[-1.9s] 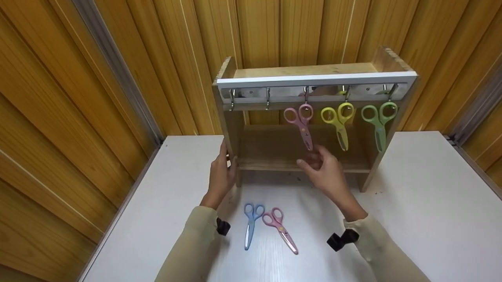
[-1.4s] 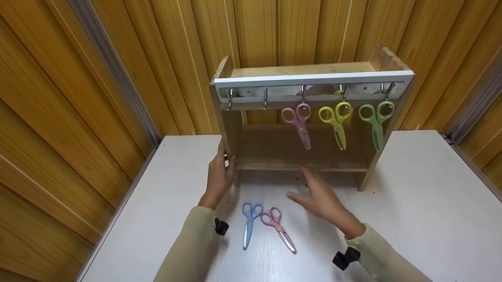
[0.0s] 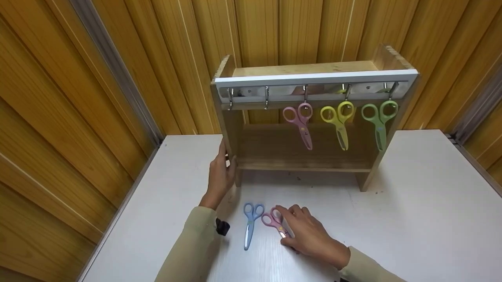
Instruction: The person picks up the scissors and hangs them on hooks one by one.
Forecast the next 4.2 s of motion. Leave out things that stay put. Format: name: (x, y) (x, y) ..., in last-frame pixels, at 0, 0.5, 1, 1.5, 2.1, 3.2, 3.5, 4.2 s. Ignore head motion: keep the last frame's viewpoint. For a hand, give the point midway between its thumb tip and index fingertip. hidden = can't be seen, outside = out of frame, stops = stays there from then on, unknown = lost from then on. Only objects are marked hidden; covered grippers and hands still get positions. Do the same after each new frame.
pink scissors: (280, 228) (282, 225) (286, 218) (287, 216) (286, 216) (284, 201) (279, 188) (268, 151)
right hand: (283, 227) (292, 226) (303, 223) (304, 222) (303, 222) (301, 207) (297, 195) (282, 160)

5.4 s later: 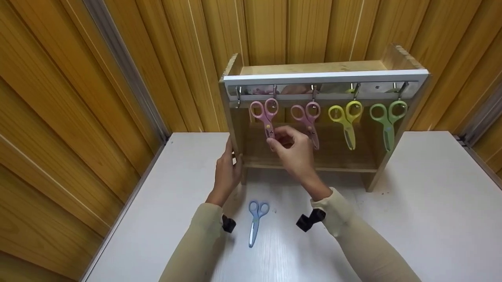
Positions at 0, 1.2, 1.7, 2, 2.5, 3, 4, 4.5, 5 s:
right hand: (273, 140) (277, 143) (279, 148) (280, 148) (280, 148) (280, 147) (273, 177) (253, 214) (252, 235)

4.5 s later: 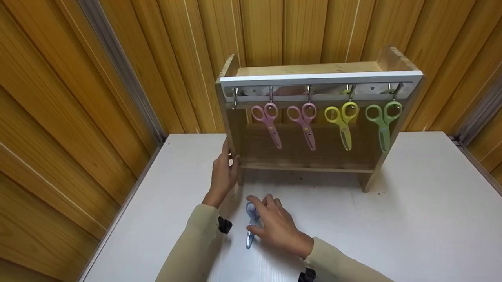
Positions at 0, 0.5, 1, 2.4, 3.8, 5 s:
blue scissors: (253, 222) (252, 221) (254, 222) (269, 213) (269, 201) (246, 154)
right hand: (251, 215) (249, 236) (253, 239) (286, 221) (286, 208) (264, 163)

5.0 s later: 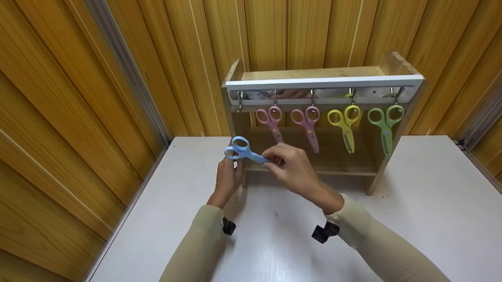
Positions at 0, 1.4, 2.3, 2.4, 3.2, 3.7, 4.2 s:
blue scissors: (251, 155) (240, 130) stops
right hand: (268, 165) (249, 145) (251, 149) stops

